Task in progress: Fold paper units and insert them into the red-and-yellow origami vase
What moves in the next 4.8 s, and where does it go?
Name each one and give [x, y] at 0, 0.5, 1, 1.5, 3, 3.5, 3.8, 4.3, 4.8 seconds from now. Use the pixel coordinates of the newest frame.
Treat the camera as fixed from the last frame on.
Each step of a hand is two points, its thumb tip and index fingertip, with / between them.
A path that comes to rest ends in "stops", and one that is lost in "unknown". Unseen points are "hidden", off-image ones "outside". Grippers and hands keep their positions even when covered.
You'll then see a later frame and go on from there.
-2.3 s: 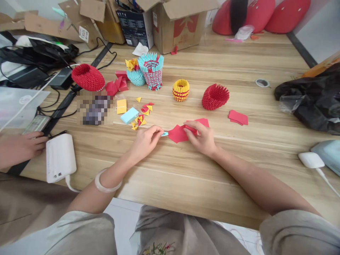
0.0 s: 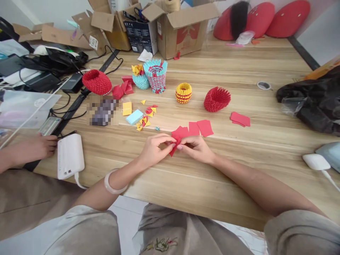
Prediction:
single red paper sheet: [175, 147] [183, 136] [180, 135] [180, 135] hidden hidden hidden hidden hidden
stack of light blue paper: [134, 117] [136, 116] [136, 116] [136, 116] [150, 118] [172, 137] [174, 132] stops
left hand: [174, 144]/[177, 143] [139, 117]/[136, 112] [138, 121]/[135, 113] [138, 121]/[135, 114] [152, 125]/[149, 115] [173, 145]/[174, 134] [172, 142]/[164, 127] [169, 137]/[166, 130] [169, 139]/[164, 134]
right hand: [177, 148]/[179, 152] [186, 132]/[197, 142] [178, 149]/[181, 153] [178, 148]/[178, 150] [183, 138]/[176, 136] [181, 139]/[182, 136] [186, 134]/[186, 131] [183, 133]/[183, 131] [181, 134]/[182, 134]

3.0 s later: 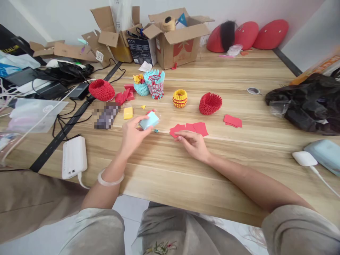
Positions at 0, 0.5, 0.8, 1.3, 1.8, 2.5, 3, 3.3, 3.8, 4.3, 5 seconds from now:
stack of light blue paper: [149, 121] [169, 137] [171, 132] [171, 132] [170, 133] [172, 132] [173, 134] [173, 134] [174, 132] [175, 133] [156, 132]
clear plastic wrapper: hidden hidden hidden hidden hidden hidden [166, 130] [165, 129] [159, 125] [136, 114] [135, 112]
left hand: [151, 127]/[148, 118] [170, 144]/[170, 135] [169, 141]/[162, 128] [166, 137]/[163, 131] [166, 139]/[161, 134] [165, 135]/[163, 130] [164, 135]/[165, 134] [164, 135]/[163, 133] [153, 127]/[153, 126] [140, 119]/[138, 119] [165, 137]/[161, 123]
right hand: [179, 138]/[173, 136] [177, 138]/[178, 136] [181, 133]/[182, 131] [179, 133]/[179, 132] [177, 134]/[178, 134] [178, 134]/[179, 134] [177, 137]/[176, 134] [177, 137]/[176, 133] [178, 136]/[179, 134] [178, 135]/[181, 134] [174, 146]/[169, 140]

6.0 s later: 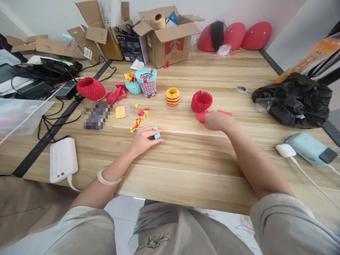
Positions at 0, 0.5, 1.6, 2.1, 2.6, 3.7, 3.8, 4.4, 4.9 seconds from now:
left hand: [164, 140]/[164, 131] [171, 146]/[166, 121] [171, 143]/[167, 133] [171, 143]/[167, 133] [170, 143]/[166, 131] [166, 136]/[164, 133] [166, 135]/[163, 131] [161, 126]/[163, 128] [167, 138]/[165, 133]
right hand: [204, 123]/[205, 125] [168, 139]/[168, 142] unknown

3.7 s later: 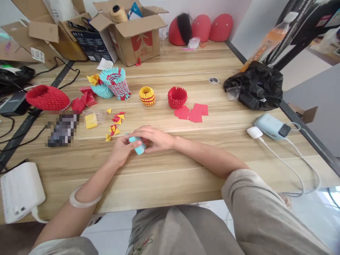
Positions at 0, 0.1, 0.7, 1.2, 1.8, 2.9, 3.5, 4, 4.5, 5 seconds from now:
stack of light blue paper: [138, 145] [136, 142] [134, 139] [137, 146] [137, 149] [147, 123] [153, 115] [146, 123] [147, 123] [144, 124]
left hand: [143, 141]/[141, 137] [142, 140]/[141, 136] [136, 132]/[139, 132] [143, 143]/[144, 136] [146, 153]/[148, 137] [138, 137]/[141, 130] [148, 143]/[147, 134] [149, 147]/[148, 133] [145, 138]/[144, 135] [146, 146]/[146, 149]
right hand: [144, 148]/[130, 137] [144, 147]/[132, 136] [142, 147]/[135, 129] [141, 155]/[129, 138] [140, 153]/[127, 144] [149, 131]/[143, 118] [153, 124]/[148, 109] [147, 133]/[140, 117] [146, 134]/[141, 115] [148, 128]/[144, 125]

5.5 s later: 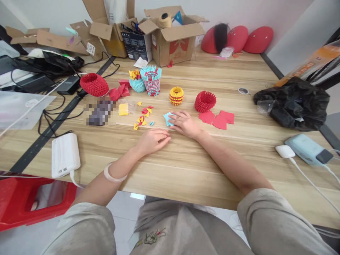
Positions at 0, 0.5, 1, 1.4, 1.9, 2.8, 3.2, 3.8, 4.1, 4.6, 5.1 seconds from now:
left hand: [170, 139]/[169, 141] [171, 145]/[152, 106] [170, 149]/[159, 110] [167, 135]/[163, 124] [165, 133]/[164, 133] [166, 131]/[161, 124] [166, 132]/[166, 129] [166, 132]/[165, 126] [167, 131]/[166, 127] stops
right hand: [170, 128]/[167, 122] [170, 138]/[173, 106] [169, 137]/[171, 107] [172, 131]/[171, 124] [173, 126]/[172, 124] [171, 124]/[170, 133] [167, 129]/[170, 132] [167, 128]/[170, 133] [167, 128]/[170, 134] stops

